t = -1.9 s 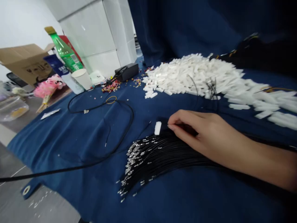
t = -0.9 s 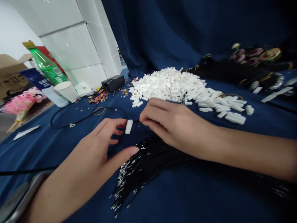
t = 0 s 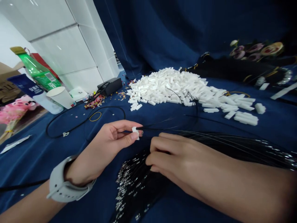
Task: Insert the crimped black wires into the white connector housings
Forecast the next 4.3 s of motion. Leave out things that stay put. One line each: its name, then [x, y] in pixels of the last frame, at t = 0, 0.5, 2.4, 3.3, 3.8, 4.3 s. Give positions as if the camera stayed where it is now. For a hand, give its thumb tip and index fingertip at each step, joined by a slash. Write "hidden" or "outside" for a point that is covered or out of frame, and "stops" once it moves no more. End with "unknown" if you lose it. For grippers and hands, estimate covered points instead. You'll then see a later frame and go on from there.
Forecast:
white connector housing with black wires: [135, 133] [137, 134] [144, 144] [146, 149] [141, 140] [146, 145]
left hand: [145, 132]/[145, 126] [145, 135]/[143, 127] [152, 148]/[155, 140] [166, 156]/[159, 159] [152, 146]/[146, 138] [159, 154]/[155, 144]
right hand: [166, 164]/[164, 177] [164, 144]/[153, 148] [160, 136]/[159, 139] [162, 147]/[160, 160] [162, 137]/[149, 142] [157, 141]/[159, 154]

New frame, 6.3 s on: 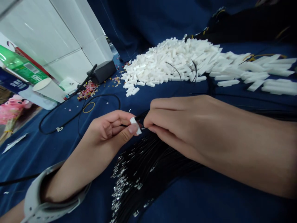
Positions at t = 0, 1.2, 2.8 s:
left hand: [147, 134]/[139, 123] [142, 123]/[139, 124] [141, 124]/[135, 115]

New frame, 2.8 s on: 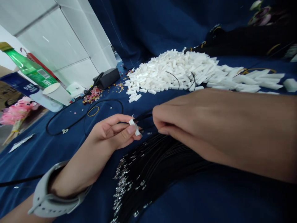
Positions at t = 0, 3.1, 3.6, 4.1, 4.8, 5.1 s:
white connector housing with black wires: [135, 128] [137, 134] [138, 135] [132, 127] [134, 129] [133, 130]
left hand: [144, 129]/[138, 120] [151, 133]/[140, 130] [145, 131]/[138, 133] [139, 123]/[134, 123] [141, 127]/[136, 125] [140, 129]/[132, 125]

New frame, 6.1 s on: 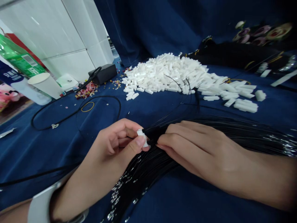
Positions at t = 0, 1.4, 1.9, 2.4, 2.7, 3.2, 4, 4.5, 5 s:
white connector housing: hidden hidden hidden hidden hidden hidden [158, 119] [157, 127] [154, 128]
crimped black wire: hidden [222, 102] [222, 102] [193, 103] [178, 110] [180, 111] [182, 117] [179, 124] [174, 128]
left hand: [150, 135]/[147, 136] [158, 145]/[158, 148] [148, 142]/[153, 144] [141, 123]/[149, 118] [161, 91]/[161, 82] [160, 90]/[159, 82] [165, 124]/[158, 121] [166, 136]/[161, 125] [166, 136]/[159, 132]

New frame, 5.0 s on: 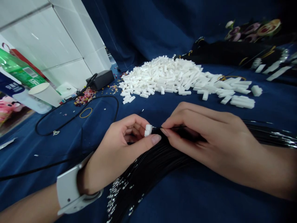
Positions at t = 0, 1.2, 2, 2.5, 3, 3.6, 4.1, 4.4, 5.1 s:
white connector housing: [148, 130] [141, 132] [143, 132] [143, 131] [139, 128] [139, 128] [143, 132] [147, 136] [147, 130]
crimped black wire: [159, 128] [154, 126] [154, 128] [157, 125] [153, 114] [152, 115] hidden hidden hidden
crimped black wire: hidden hidden hidden hidden [163, 115] [162, 116] [162, 125] [157, 135] [156, 126]
left hand: [160, 138]/[152, 134] [150, 146]/[144, 137] [148, 138]/[147, 138] [149, 136]/[148, 135] [146, 130]/[143, 129] [146, 130]/[143, 129] [149, 138]/[147, 137] [150, 141]/[150, 144] [148, 133]/[147, 135]
right hand: [166, 126]/[166, 130] [167, 156]/[166, 164] [164, 158]/[170, 166] [173, 138]/[179, 150] [169, 108]/[180, 111] [168, 107]/[175, 113] [169, 119]/[174, 131] [166, 135]/[172, 144] [163, 124]/[161, 127]

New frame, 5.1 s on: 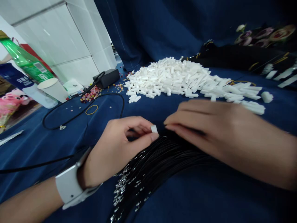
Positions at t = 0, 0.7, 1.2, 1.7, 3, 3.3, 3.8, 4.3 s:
white connector housing: [155, 130] [129, 109] [130, 111] [128, 110] [140, 128] [138, 124] [139, 126] [142, 131]
crimped black wire: hidden [154, 102] [156, 102] [152, 103] [161, 123] [158, 121] [153, 120] hidden
left hand: [156, 134]/[155, 135] [136, 115]/[132, 114] [137, 117]/[133, 116] [137, 117]/[132, 117] [143, 131]/[143, 132] [135, 138]/[141, 132] [143, 128]/[143, 130] [146, 132]/[145, 133]
right hand: [173, 124]/[169, 128] [149, 129]/[147, 129] unknown

